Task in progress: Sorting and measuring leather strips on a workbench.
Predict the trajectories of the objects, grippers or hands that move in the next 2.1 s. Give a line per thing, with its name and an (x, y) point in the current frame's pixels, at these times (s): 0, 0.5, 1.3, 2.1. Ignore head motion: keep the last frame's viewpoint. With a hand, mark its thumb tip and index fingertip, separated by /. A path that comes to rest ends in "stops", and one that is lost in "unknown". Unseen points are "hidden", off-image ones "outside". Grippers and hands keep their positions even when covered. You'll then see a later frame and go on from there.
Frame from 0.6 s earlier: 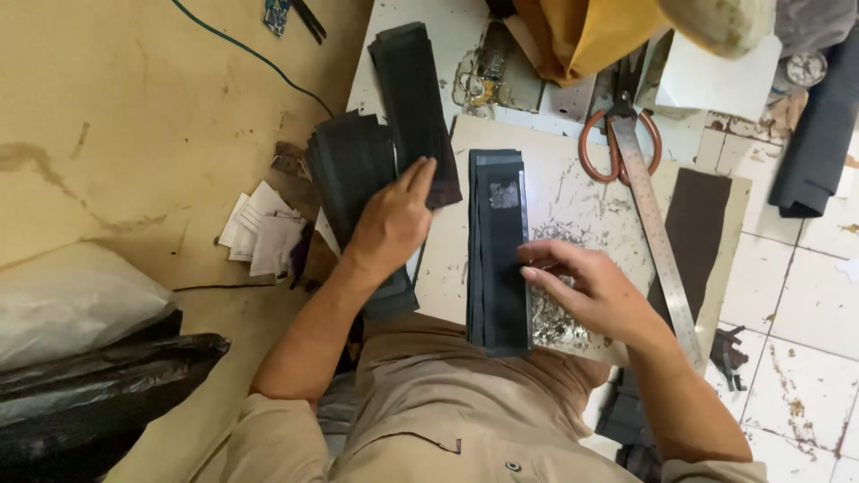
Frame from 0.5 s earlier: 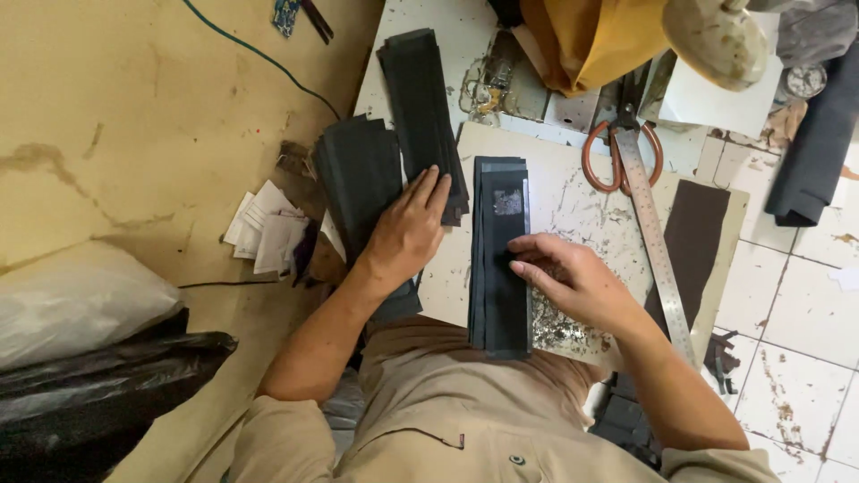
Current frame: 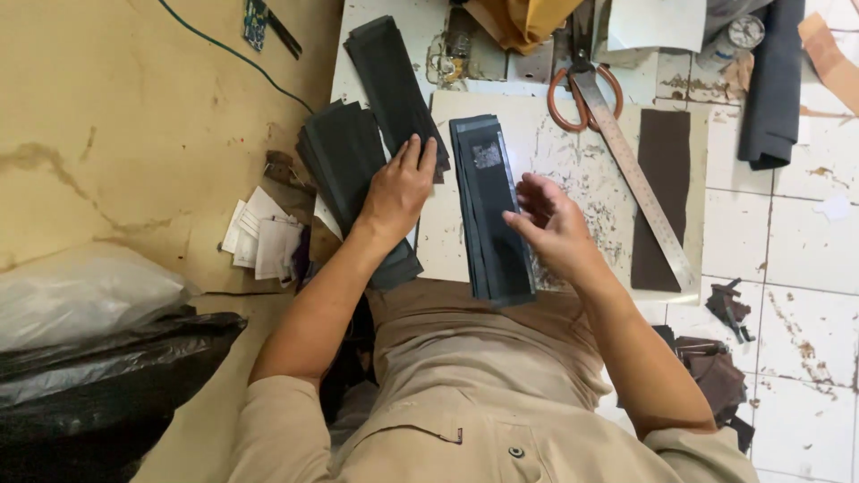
stack of black and brown leather strips: (396, 98) (482, 202) (482, 177) (473, 163)
left hand: (416, 176)/(431, 142) (499, 281)/(517, 249) (486, 212)/(455, 162) outside
right hand: (507, 220)/(526, 176) (537, 186)/(525, 173) (477, 163)/(489, 128) (483, 155)/(493, 121)

